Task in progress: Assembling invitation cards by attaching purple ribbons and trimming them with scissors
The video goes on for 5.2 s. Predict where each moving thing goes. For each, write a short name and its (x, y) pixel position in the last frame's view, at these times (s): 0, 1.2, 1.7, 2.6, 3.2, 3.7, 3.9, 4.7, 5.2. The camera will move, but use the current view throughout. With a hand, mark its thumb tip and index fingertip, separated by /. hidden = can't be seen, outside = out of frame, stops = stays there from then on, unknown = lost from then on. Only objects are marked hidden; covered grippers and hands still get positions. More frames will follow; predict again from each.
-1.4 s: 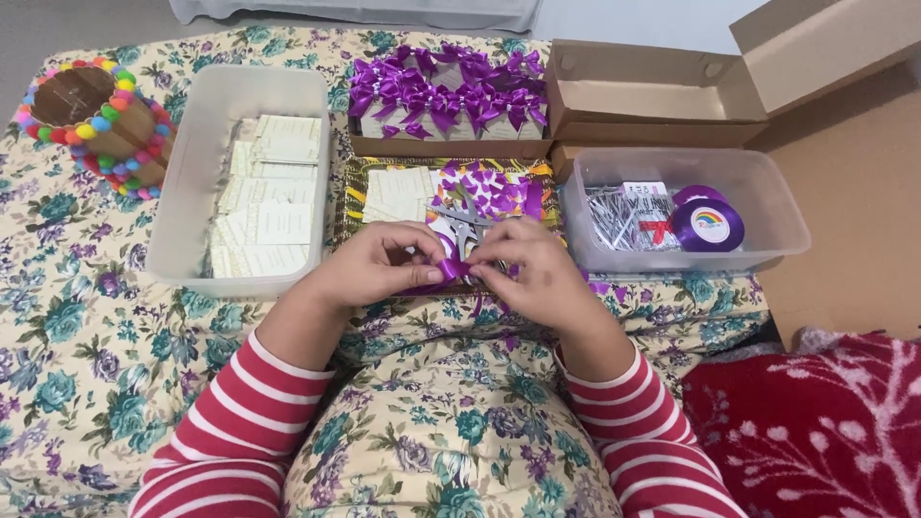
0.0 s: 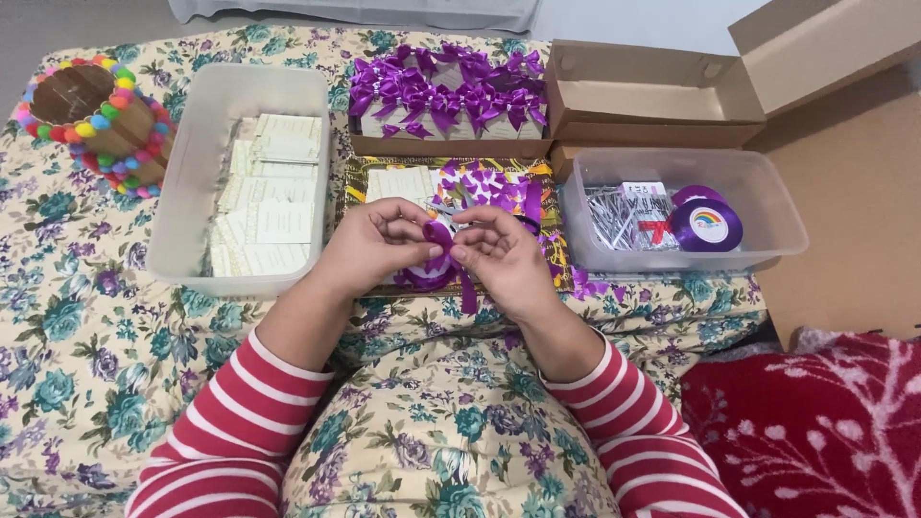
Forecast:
silver twist tie: hidden hidden hidden hidden hidden (559, 184) (464, 216) (438, 223) (444, 226)
right hand: (451, 250)/(458, 212) (451, 242)/(443, 228) (458, 247)/(452, 232) (605, 218)/(619, 208) (596, 223)/(599, 225) (568, 194)/(567, 178) (487, 234)/(479, 216) (441, 240)/(440, 216) (449, 238)/(482, 184)

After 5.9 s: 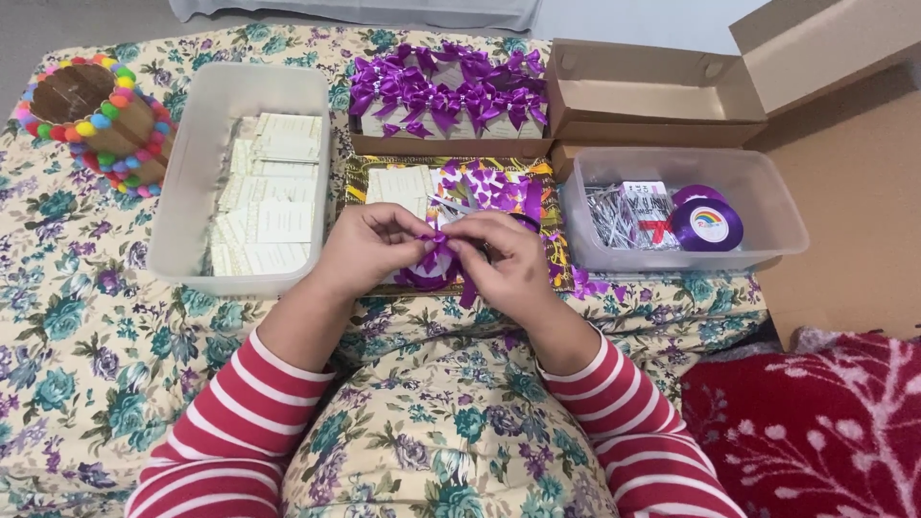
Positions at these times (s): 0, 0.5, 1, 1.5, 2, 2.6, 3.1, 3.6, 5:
purple ribbon bow: (439, 246) (440, 250) (437, 251) (445, 256) (442, 257) (442, 254) (443, 256) (455, 249) (467, 262)
silver twist tie: (437, 230) (437, 240) (439, 254) (444, 259) (441, 258) (444, 260) (443, 253) (447, 243) (457, 255)
left hand: (429, 252)/(433, 232) (428, 259)/(433, 239) (427, 259)/(435, 241) (434, 256)/(437, 239) (433, 257)/(434, 238) (435, 256)/(440, 235) (438, 263)/(439, 237) (441, 256)/(439, 233) (453, 268)/(451, 250)
right hand: (450, 244)/(443, 229) (454, 241)/(438, 233) (455, 246)/(437, 252) (449, 249)/(444, 240) (447, 252)/(446, 239) (455, 241)/(446, 238) (454, 243)/(443, 240) (450, 271)/(455, 210) (459, 273)/(463, 232)

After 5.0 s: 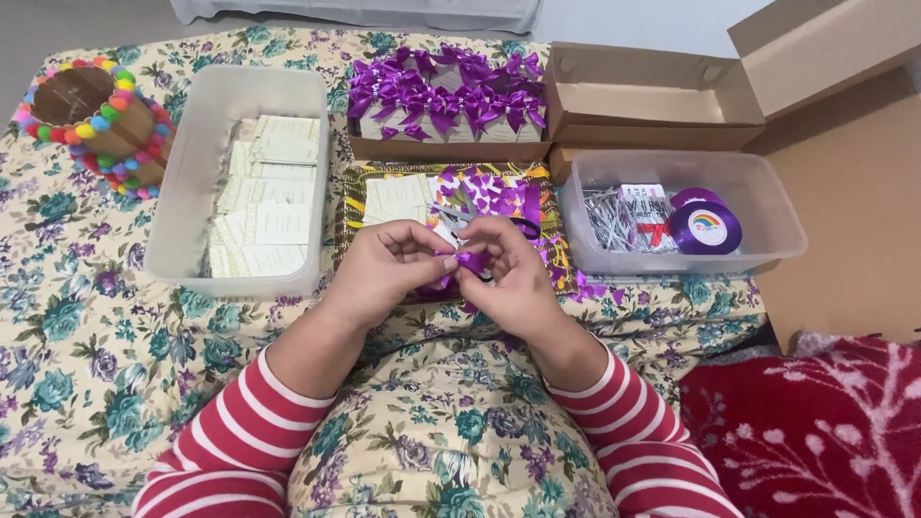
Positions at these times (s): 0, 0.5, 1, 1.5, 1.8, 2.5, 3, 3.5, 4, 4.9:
purple ribbon bow: (466, 262) (461, 259) (460, 260) (458, 266) (458, 267) (462, 277) (460, 277) (468, 275) (467, 282) (468, 285)
left hand: (452, 268)/(450, 250) (445, 258)/(441, 243) (447, 262)/(446, 247) (449, 264)/(445, 250) (448, 261)/(443, 247) (457, 279)/(457, 263) (457, 277)/(457, 263) (458, 286)/(455, 271) stops
right hand: (458, 273)/(462, 231) (461, 268)/(463, 227) (468, 256)/(464, 246) (470, 257)/(461, 248) (470, 260)/(463, 248) (469, 260)/(466, 261) (470, 258)/(467, 261) (473, 256)/(469, 247) (468, 261)/(465, 256) (469, 257)/(467, 260)

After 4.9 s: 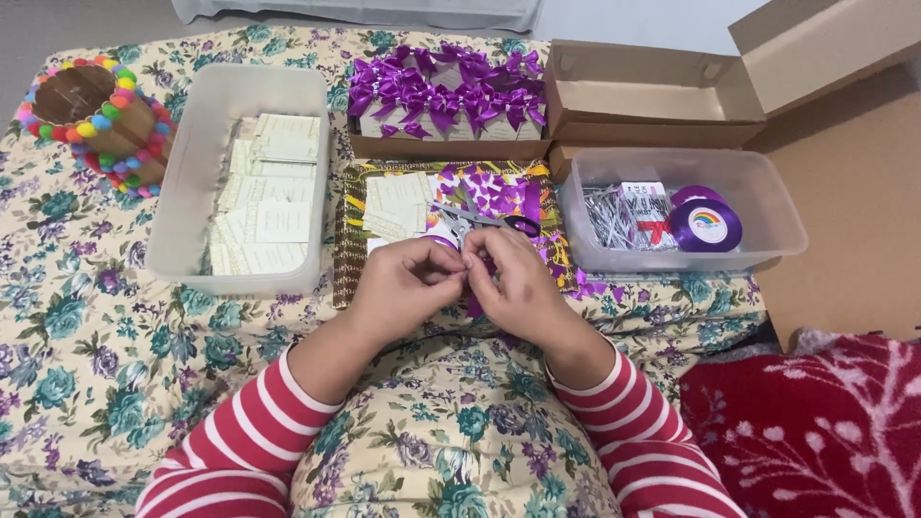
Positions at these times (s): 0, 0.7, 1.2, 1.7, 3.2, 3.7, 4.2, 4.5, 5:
purple ribbon bow: (468, 285) (460, 255) (459, 268) (462, 274) (462, 274) (464, 275) (462, 270) (462, 276) (465, 282)
silver twist tie: hidden (452, 249) (457, 252) (461, 252) hidden (462, 253) (462, 251) (465, 255) (466, 264)
left hand: (464, 283)/(462, 269) (447, 254)/(438, 244) (460, 266)/(447, 237) (462, 268)/(456, 244) (465, 276)/(460, 230) (460, 264)/(458, 245) (452, 245)/(458, 238) (457, 259)/(457, 260) (464, 275)/(462, 263)
right hand: (469, 257)/(467, 260) (456, 279)/(478, 235) (463, 259)/(460, 250) (470, 253)/(469, 250) (470, 257)/(469, 259) (467, 260)/(464, 254) (474, 258)/(467, 254) (471, 263)/(469, 256) (472, 268)/(467, 268)

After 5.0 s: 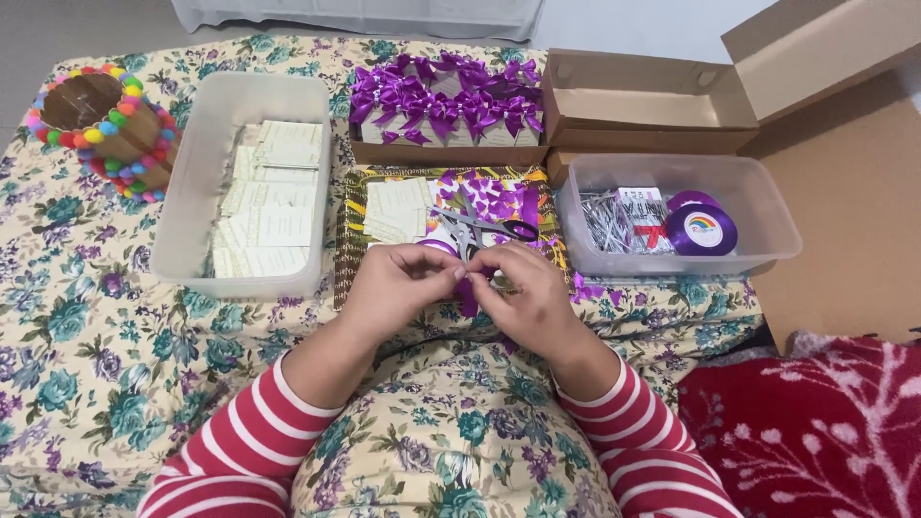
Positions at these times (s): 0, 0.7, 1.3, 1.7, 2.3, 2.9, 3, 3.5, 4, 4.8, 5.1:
left hand: (464, 278)/(461, 267) (461, 288)/(460, 274) (452, 275)/(449, 264) (444, 271)/(450, 269) (449, 271)/(451, 266) (447, 264)/(454, 261) (445, 265)/(449, 262) (457, 288)/(460, 288) (452, 262)/(455, 265) (463, 282)/(462, 267) (466, 291)/(463, 284)
right hand: (471, 272)/(466, 271) (467, 282)/(464, 273) (469, 286)/(471, 247) (464, 272)/(472, 240) (465, 283)/(475, 250) (467, 277)/(477, 251) (487, 265)/(481, 249) (472, 274)/(472, 269) (465, 279)/(457, 280) (473, 268)/(470, 265) (475, 273)/(472, 275)

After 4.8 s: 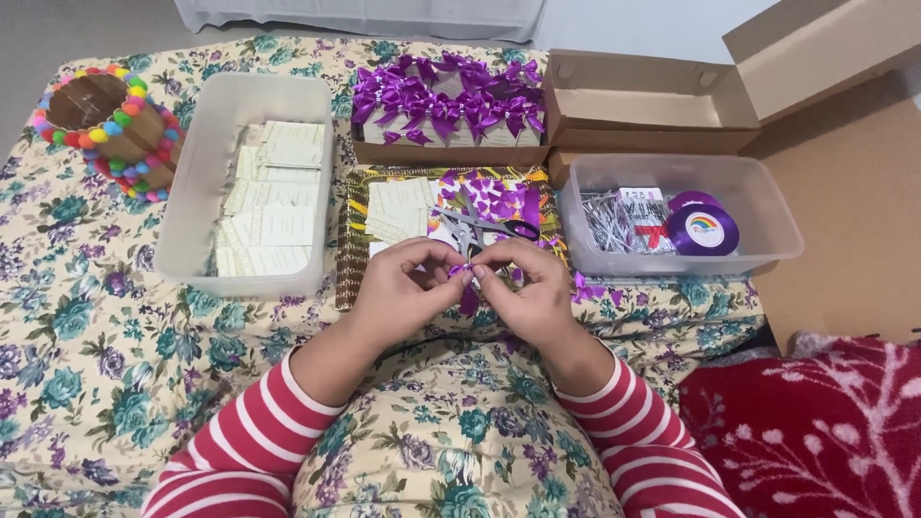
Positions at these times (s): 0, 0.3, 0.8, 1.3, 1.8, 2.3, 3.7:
left hand: (465, 281)/(464, 266) (468, 289)/(465, 282) (464, 288)/(461, 283) (470, 289)/(468, 284) (462, 303)/(464, 294) (467, 309)/(471, 299) (453, 267)/(459, 269)
right hand: (475, 266)/(473, 263) (478, 272)/(474, 274) (478, 275)/(475, 271) (472, 274)/(468, 280) (472, 273)/(465, 285) (467, 280)/(464, 294) (475, 281)/(468, 275)

